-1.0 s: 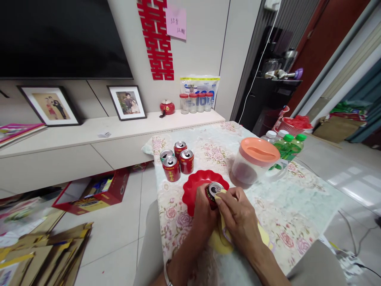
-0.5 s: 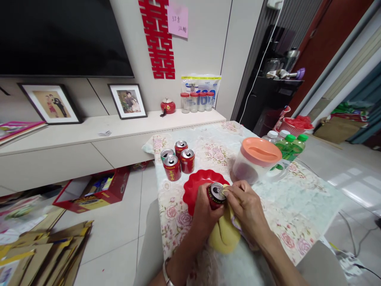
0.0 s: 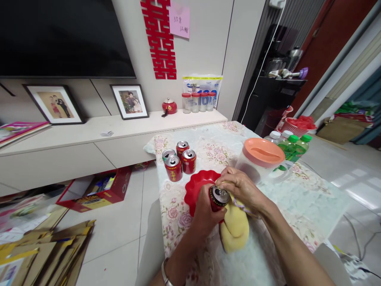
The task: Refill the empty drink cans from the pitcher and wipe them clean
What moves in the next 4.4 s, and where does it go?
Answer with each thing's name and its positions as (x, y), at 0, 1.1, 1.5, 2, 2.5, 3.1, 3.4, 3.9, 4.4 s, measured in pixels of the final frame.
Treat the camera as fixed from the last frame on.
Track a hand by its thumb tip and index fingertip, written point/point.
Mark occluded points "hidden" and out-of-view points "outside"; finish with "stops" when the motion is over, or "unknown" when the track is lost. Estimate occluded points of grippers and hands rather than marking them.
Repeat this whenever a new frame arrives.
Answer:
red drink can: (218, 199) (219, 200) (219, 200) (218, 198) (218, 198) (217, 196) (217, 191) (211, 187) (235, 203)
yellow cloth: (235, 226) (236, 226) (238, 225) (232, 236) (231, 232) (233, 231) (234, 234) (233, 238) (283, 243)
left hand: (222, 209)/(217, 189) (222, 210)/(219, 192) (223, 211)/(218, 189) (226, 207)/(216, 189) (227, 208)/(217, 189) (230, 207)/(216, 185) (231, 198)/(214, 180) (226, 191)/(205, 177) (240, 213)/(223, 190)
right hand: (219, 183)/(216, 190) (215, 185)/(218, 192) (227, 185)/(231, 190) (229, 199)/(226, 203) (230, 199)/(225, 199) (224, 180)/(224, 192) (225, 184)/(225, 195) (227, 199)/(230, 214) (229, 220)/(244, 182)

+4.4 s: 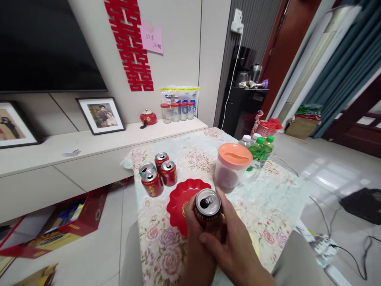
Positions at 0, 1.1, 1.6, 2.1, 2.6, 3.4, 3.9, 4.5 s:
red drink can: (208, 211) (276, 169) (271, 165) stops
yellow cloth: (251, 241) (236, 230) (236, 224) (232, 225) (232, 236) stops
red drink can: (169, 173) (169, 173) (169, 173) (169, 173) (169, 173) (179, 164) (193, 196) (195, 195)
left hand: (217, 219)/(200, 199) (245, 244)/(250, 237) (245, 243)/(250, 234) (247, 244)/(249, 241) (173, 179)/(173, 165) (183, 167)/(176, 159) (196, 200)/(192, 188) (200, 200)/(192, 185)
right hand: (206, 229)/(216, 188) (268, 171)/(279, 162) (265, 167)/(277, 158) (264, 171)/(271, 170) unknown

